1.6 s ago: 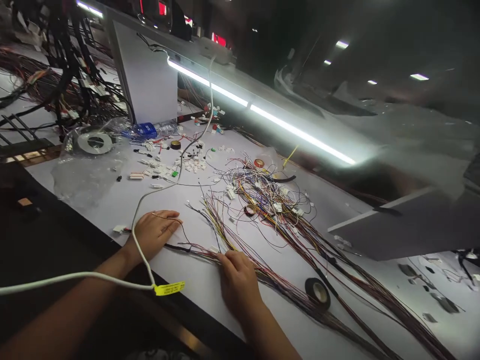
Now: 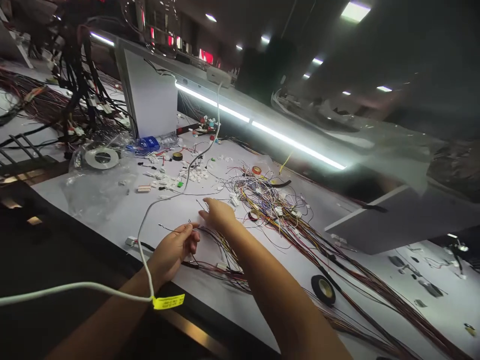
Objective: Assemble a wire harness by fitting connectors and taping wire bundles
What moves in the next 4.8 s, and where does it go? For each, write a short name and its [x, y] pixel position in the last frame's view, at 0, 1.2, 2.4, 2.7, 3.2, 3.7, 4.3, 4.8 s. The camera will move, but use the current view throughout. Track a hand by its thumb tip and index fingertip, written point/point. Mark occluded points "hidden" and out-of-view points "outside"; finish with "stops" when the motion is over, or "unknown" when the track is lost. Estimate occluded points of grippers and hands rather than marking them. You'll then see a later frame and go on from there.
multicolored wire harness: [234, 272] [260, 263] [266, 280] [265, 280] [270, 273] [272, 270] [264, 272] [267, 276]
left hand: [196, 226]/[200, 226] [233, 244]/[234, 243] [225, 261]/[235, 249] [253, 250]/[244, 229] [207, 212]/[207, 210] [229, 219]/[228, 203] [233, 235]/[229, 243] [235, 231]/[231, 239]
right hand: [202, 213]/[203, 205] [259, 247]/[255, 237] [271, 253]/[263, 234] [265, 261]/[267, 230] [278, 241]/[282, 229] [269, 247]/[270, 233] [269, 248]/[269, 235] [273, 253]/[271, 239]

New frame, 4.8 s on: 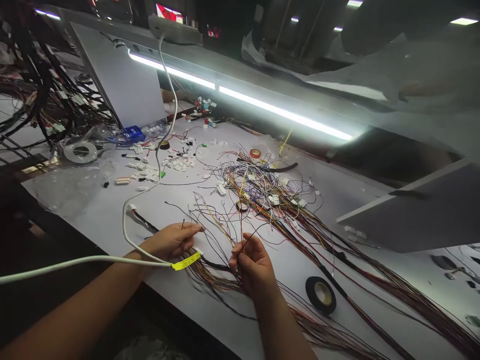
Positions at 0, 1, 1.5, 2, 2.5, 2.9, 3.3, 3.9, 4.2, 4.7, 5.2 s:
multicolored wire harness: [235, 280] [191, 257] [204, 261] [210, 268] [226, 271] [209, 262] [178, 251] [187, 224] [189, 215] [196, 215] [197, 214]
left hand: [204, 228]/[203, 235] [153, 213]/[154, 221] [132, 224]/[148, 215] [204, 228]/[202, 238] [203, 231]/[204, 223] [164, 205]/[179, 208] [143, 200]/[151, 210] [141, 177]/[150, 180] [133, 176]/[136, 175] [135, 172]/[139, 175] [182, 178]/[182, 179]
right hand: [241, 255]/[244, 238] [160, 228]/[151, 224] [221, 243]/[221, 238] [217, 259]/[216, 263] [246, 242]/[244, 246] [186, 231]/[184, 237] [144, 211]/[143, 220] [173, 190]/[173, 190] [183, 184]/[185, 189] [185, 183]/[187, 185] [189, 183]/[191, 188]

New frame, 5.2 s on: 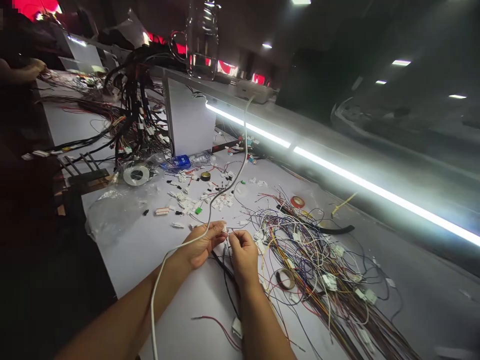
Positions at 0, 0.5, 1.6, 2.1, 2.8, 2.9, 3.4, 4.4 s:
right hand: [232, 233]/[231, 239] [234, 232]/[232, 235] [230, 235]/[228, 238] [227, 237]/[225, 240] [227, 237]/[226, 240] [226, 237]/[225, 240] [232, 235]/[229, 228] [228, 239]/[224, 240]

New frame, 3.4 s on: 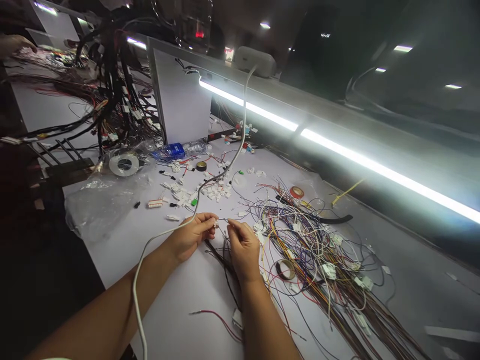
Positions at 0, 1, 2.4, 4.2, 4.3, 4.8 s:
multicolored wire harness: [234, 278] [231, 281] [267, 311] outside outside [283, 344]
black tape roll: hidden hidden outside outside outside [283, 301]
right hand: [231, 227]/[227, 221] [226, 232]/[222, 233] [216, 228]/[209, 234] outside outside [286, 284]/[284, 264]

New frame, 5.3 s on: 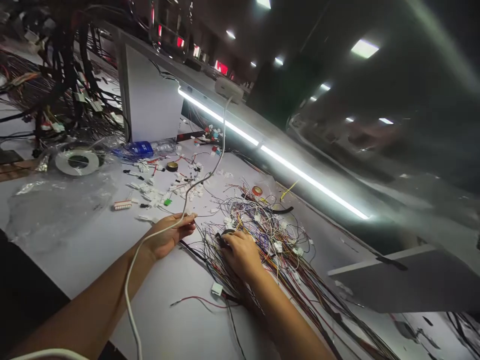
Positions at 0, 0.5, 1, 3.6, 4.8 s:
multicolored wire harness: [235, 285] [232, 282] [231, 281] [233, 338] [247, 338]
black tape roll: [226, 238] [212, 222] [211, 222] [197, 274] [181, 304]
left hand: [196, 218]/[196, 218] [198, 227]/[199, 218] [202, 225]/[201, 219] [203, 241]/[201, 240] [223, 260]/[209, 271]
right hand: [228, 248]/[225, 240] [217, 229]/[212, 225] [215, 229]/[210, 226] [201, 272]/[206, 252] [208, 283]/[216, 261]

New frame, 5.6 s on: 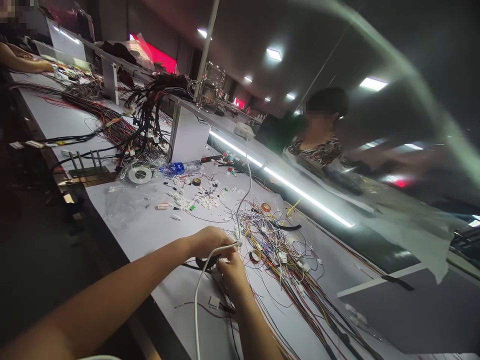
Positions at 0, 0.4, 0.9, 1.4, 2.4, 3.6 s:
multicolored wire harness: [236, 300] [245, 314] [233, 299] [232, 302] [257, 312] [273, 331]
black tape roll: [205, 263] [200, 258] [235, 261] [232, 264] hidden [329, 355]
left hand: [236, 252]/[225, 260] [234, 245]/[223, 253] [218, 232]/[223, 238] [225, 254]/[211, 264] [221, 252]/[210, 261] [183, 315]/[176, 319]
right hand: [217, 260]/[218, 251] [211, 271]/[209, 253] [230, 260]/[233, 258] [227, 264]/[230, 263] [191, 315]/[190, 319] [239, 338]/[230, 317]

